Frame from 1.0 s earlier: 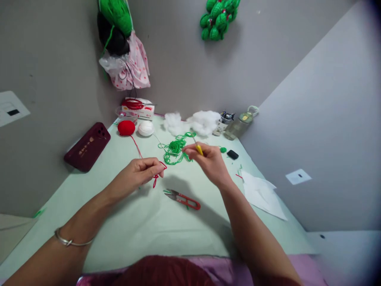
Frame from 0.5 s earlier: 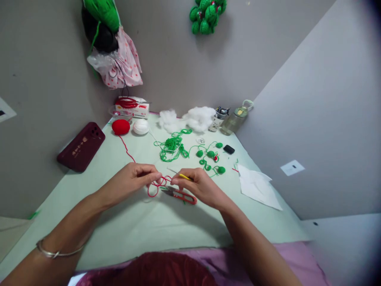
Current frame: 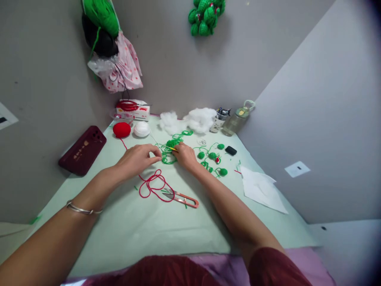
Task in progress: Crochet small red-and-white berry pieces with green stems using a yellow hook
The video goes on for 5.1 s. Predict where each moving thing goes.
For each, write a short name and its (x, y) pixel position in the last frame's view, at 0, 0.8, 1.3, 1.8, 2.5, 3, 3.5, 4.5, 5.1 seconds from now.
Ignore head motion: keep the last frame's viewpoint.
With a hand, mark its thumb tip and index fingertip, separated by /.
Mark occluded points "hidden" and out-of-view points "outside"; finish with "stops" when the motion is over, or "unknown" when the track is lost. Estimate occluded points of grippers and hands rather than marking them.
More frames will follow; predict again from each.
yellow crochet hook: (174, 149) (177, 149) (179, 146) (186, 143) (175, 145) (193, 123) (202, 114) (200, 157) (191, 166)
red yarn with crochet piece: (155, 185) (155, 185) (155, 185) (155, 185) (155, 185) (155, 185) (155, 185) (155, 185) (161, 172)
tangle of green yarn: (172, 148) (169, 153) (172, 158) (177, 157) (174, 162) (183, 145) stops
white yarn strand: (155, 140) (164, 146) (170, 151) (151, 134) (165, 150) (135, 107) (156, 158) (166, 157) (161, 159)
left hand: (161, 157)/(160, 158) (166, 156)/(168, 153) (170, 151)/(170, 152) unknown
right hand: (174, 152)/(171, 153) (172, 154)/(171, 156) (172, 151)/(172, 153) (176, 144)/(176, 151) (167, 152)/(172, 156) (185, 126)/(186, 129) (189, 120)/(191, 118) (188, 161)/(190, 162) (179, 172)/(180, 174)

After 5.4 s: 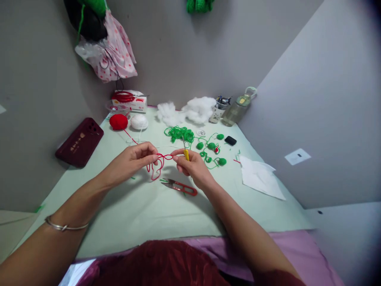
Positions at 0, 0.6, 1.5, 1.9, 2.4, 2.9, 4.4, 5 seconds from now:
yellow crochet hook: (186, 155) (218, 146) (219, 181) (210, 183) (199, 186) (200, 191) (201, 188) (224, 198)
red yarn with crochet piece: (158, 163) (160, 155) (183, 181) (181, 183) (180, 187) (182, 186) (182, 182) (174, 183)
left hand: (160, 156)/(157, 160) (129, 149)/(123, 150) (181, 185)/(189, 181) (166, 179)/(176, 176) (164, 174)/(168, 165) (177, 192)/(176, 198) (184, 191)/(183, 192) (178, 184)/(172, 183)
right hand: (171, 157)/(170, 158) (203, 144)/(200, 149) (199, 175)/(196, 174) (192, 180)/(189, 179) (184, 186)/(184, 191) (181, 188)/(181, 192) (180, 184)/(181, 189) (205, 188)/(196, 195)

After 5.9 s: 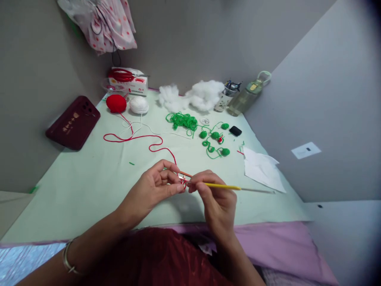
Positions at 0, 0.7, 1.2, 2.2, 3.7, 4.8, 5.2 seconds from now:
yellow crochet hook: (221, 187) (213, 179) (219, 182) (229, 188) (230, 190) (235, 196) (223, 190)
red yarn with crochet piece: (183, 183) (184, 187) (186, 188) (188, 182) (184, 174) (185, 175) (187, 177)
left hand: (187, 184)/(177, 174) (187, 188)/(183, 182) (166, 156)/(177, 165) (195, 184)/(195, 170) (189, 174)/(190, 164) stops
right hand: (196, 180)/(191, 185) (203, 178)/(195, 181) (203, 179)/(195, 182) (208, 181)/(202, 184) (205, 179)/(198, 177) (204, 183)/(195, 180) (197, 181)/(189, 180)

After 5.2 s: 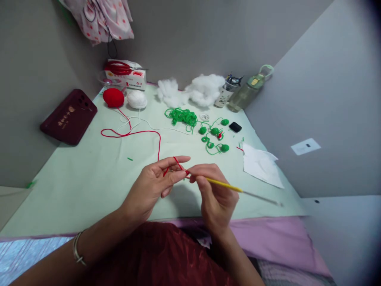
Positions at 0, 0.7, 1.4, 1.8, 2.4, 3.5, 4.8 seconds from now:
yellow crochet hook: (223, 184) (231, 178) (208, 203) (224, 181) (232, 177) (230, 177) (227, 189)
left hand: (190, 171)/(190, 159) (186, 169)/(186, 164) (191, 175)/(190, 158) (191, 173)/(185, 152) (185, 168)/(185, 168) stops
right hand: (196, 176)/(188, 174) (211, 172)/(201, 173) (193, 178)/(186, 172) (200, 171)/(192, 171) (211, 171)/(204, 171) (208, 171)/(201, 174) (201, 178)/(194, 178)

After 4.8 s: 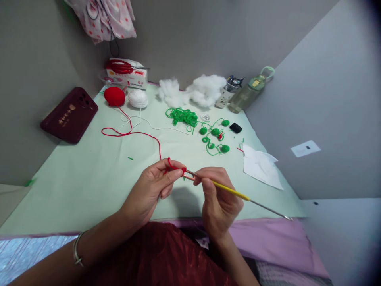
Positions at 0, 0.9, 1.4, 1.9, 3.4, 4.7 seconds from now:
yellow crochet hook: (229, 190) (222, 179) (226, 179) (227, 180) (201, 206) (221, 198)
left hand: (186, 169)/(185, 170) (188, 172)/(181, 167) (186, 172)/(179, 173) (184, 172)/(179, 173) (193, 177)/(187, 157) (185, 170)/(189, 161)
right hand: (203, 178)/(196, 178) (202, 172)/(195, 174) (206, 173)/(199, 175) (206, 174)/(200, 175) (187, 181)/(182, 173) (196, 182)/(187, 175)

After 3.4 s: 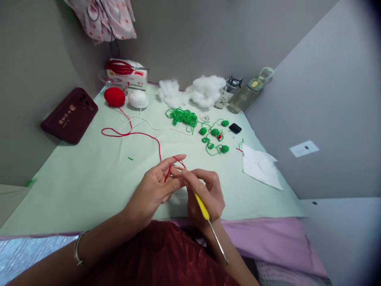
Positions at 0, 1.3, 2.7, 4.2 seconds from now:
yellow crochet hook: (201, 206) (221, 198) (197, 206) (222, 179)
left hand: (193, 177)/(187, 158) (186, 170)/(190, 161) (189, 170)/(189, 158) (190, 170)/(190, 159)
right hand: (188, 181)/(182, 174) (196, 182)/(187, 175) (186, 183)/(181, 173) (196, 174)/(189, 171)

